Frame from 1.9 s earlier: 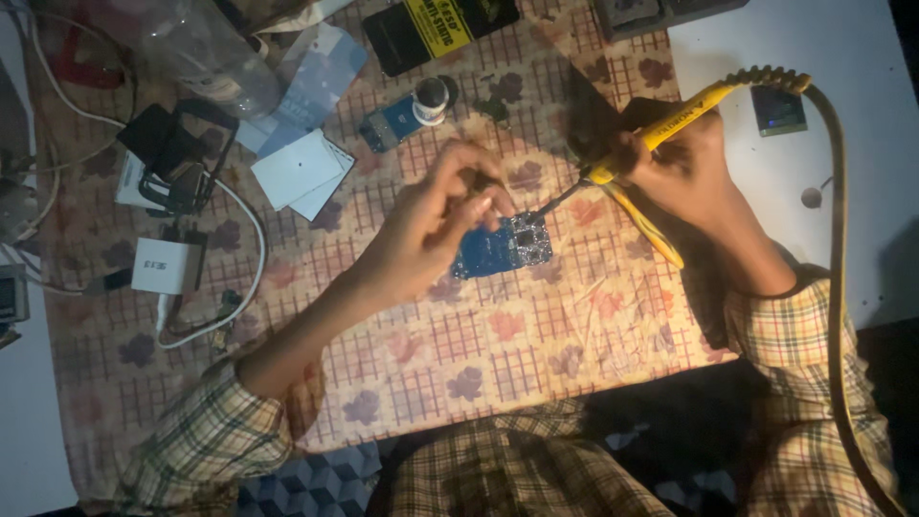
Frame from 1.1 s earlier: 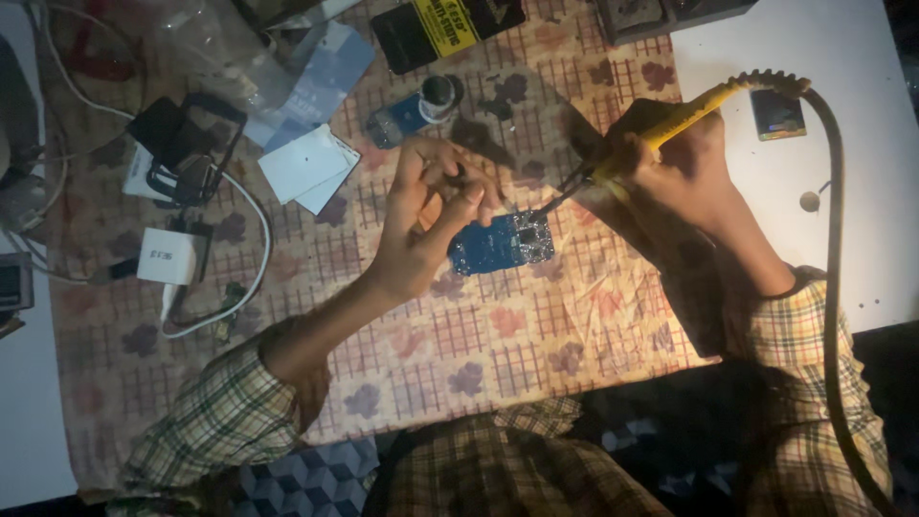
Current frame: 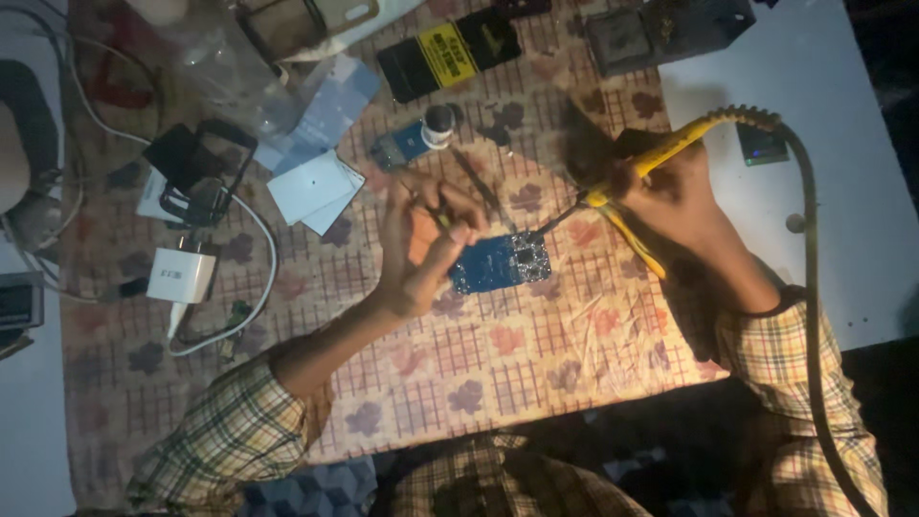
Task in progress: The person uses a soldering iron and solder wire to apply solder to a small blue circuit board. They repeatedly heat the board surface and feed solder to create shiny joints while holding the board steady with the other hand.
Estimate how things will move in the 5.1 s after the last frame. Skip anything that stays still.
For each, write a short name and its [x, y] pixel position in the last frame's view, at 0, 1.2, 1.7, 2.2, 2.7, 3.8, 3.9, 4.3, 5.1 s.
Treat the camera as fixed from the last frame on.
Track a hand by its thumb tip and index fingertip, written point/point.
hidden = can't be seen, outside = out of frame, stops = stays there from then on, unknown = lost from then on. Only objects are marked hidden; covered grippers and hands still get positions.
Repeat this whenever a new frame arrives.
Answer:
yellow soldering iron: [646, 164] [651, 156] [652, 155] [650, 154] [644, 158] [646, 158] [647, 157] [666, 162] [636, 194]
small coil of solder wire: [442, 217] [461, 216] [465, 213] [463, 211] [461, 210] [470, 216] [470, 216] [462, 208] [458, 207]
left hand: [461, 225]/[435, 205] [475, 221]/[457, 197] [479, 222]/[463, 197] [479, 219]/[464, 194] [475, 219]/[456, 192] [475, 227]/[476, 200] [476, 228]/[475, 200] [462, 219]/[458, 192] [464, 217]/[455, 187]
right hand: [616, 172]/[619, 174] [621, 163]/[621, 172] [620, 161]/[620, 173] [618, 160]/[619, 171] [608, 160]/[607, 176] [606, 161]/[612, 173] [606, 164]/[611, 177] [627, 153]/[620, 170] [592, 210]/[591, 204]

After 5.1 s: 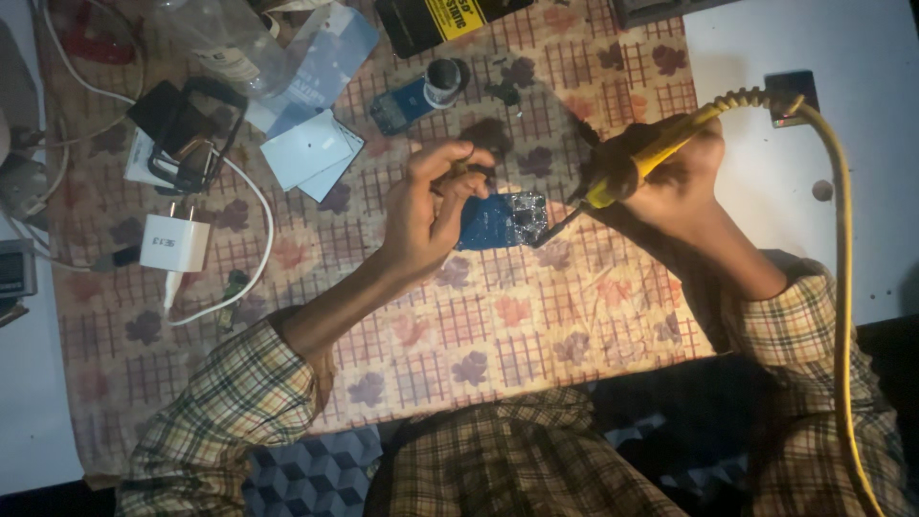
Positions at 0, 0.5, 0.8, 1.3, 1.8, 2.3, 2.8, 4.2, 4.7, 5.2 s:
yellow soldering iron: [653, 155] [679, 128] [664, 114] [668, 99] [667, 107] [664, 116] [685, 104] [665, 119] stops
small coil of solder wire: [462, 169] [460, 168] [460, 166] [431, 139] [446, 154] stops
left hand: [469, 180]/[460, 148] [468, 175]/[459, 146] [469, 177]/[461, 147] [448, 146]/[431, 109] [461, 166]/[445, 129] stops
right hand: [606, 172]/[604, 167] [647, 111]/[634, 140] [638, 95]/[632, 136] [653, 94]/[675, 83] [646, 94]/[641, 113] [639, 109]/[636, 118] [666, 90]/[659, 109] [634, 103]/[633, 136] [643, 112]/[627, 130] [637, 117]/[638, 132]

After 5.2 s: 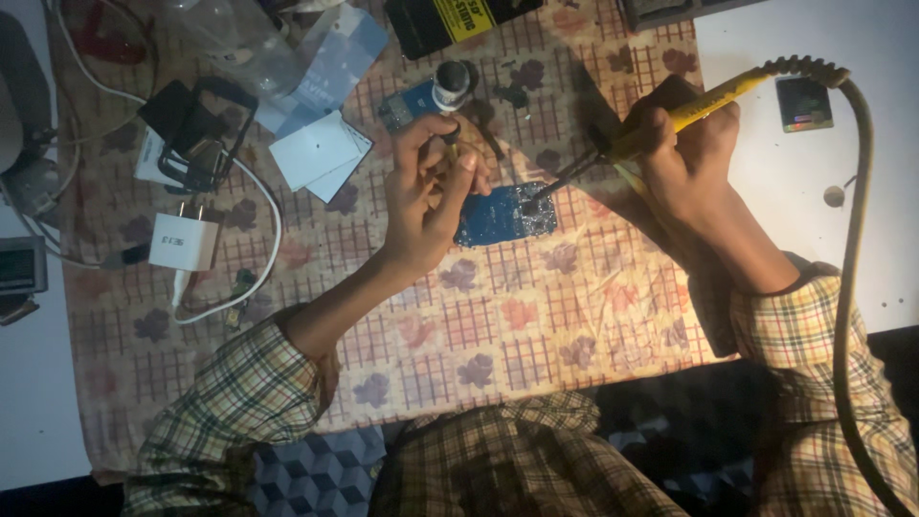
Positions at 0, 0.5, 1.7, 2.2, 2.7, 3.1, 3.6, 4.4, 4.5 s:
small coil of solder wire: [455, 148] [456, 150] [469, 162] stops
left hand: [468, 158]/[452, 126] [472, 160]/[455, 124] [482, 172]/[470, 136] [487, 178]/[483, 144] stops
right hand: [650, 115]/[651, 131] [652, 119]/[654, 130] [654, 114]/[646, 117] [651, 130]/[655, 116] [653, 126]/[668, 108] [648, 137]/[688, 104] [643, 144]/[647, 123] [644, 126]/[686, 105] [639, 130]/[668, 112]

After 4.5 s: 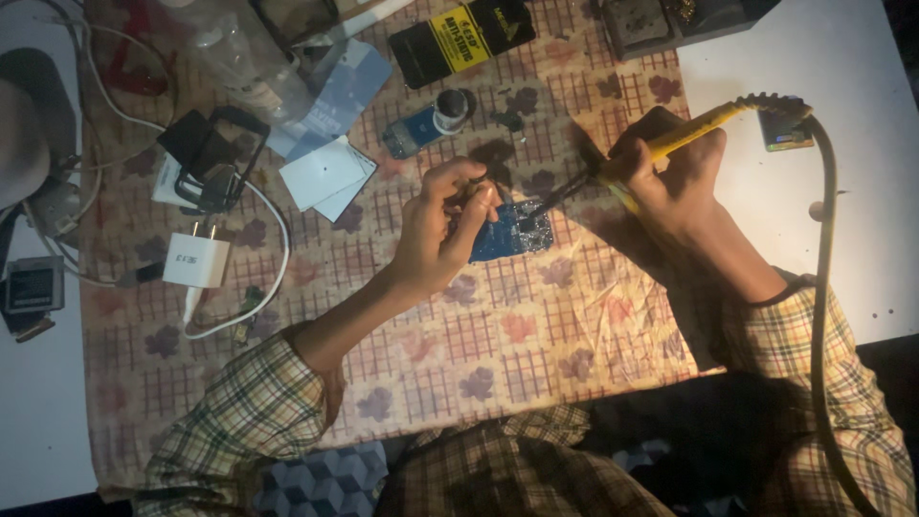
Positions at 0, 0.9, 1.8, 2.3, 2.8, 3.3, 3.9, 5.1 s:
right hand: [627, 156]/[654, 139] [629, 150]/[628, 158] [625, 146]/[625, 157] [625, 148]/[626, 153] [628, 145]/[630, 153] stops

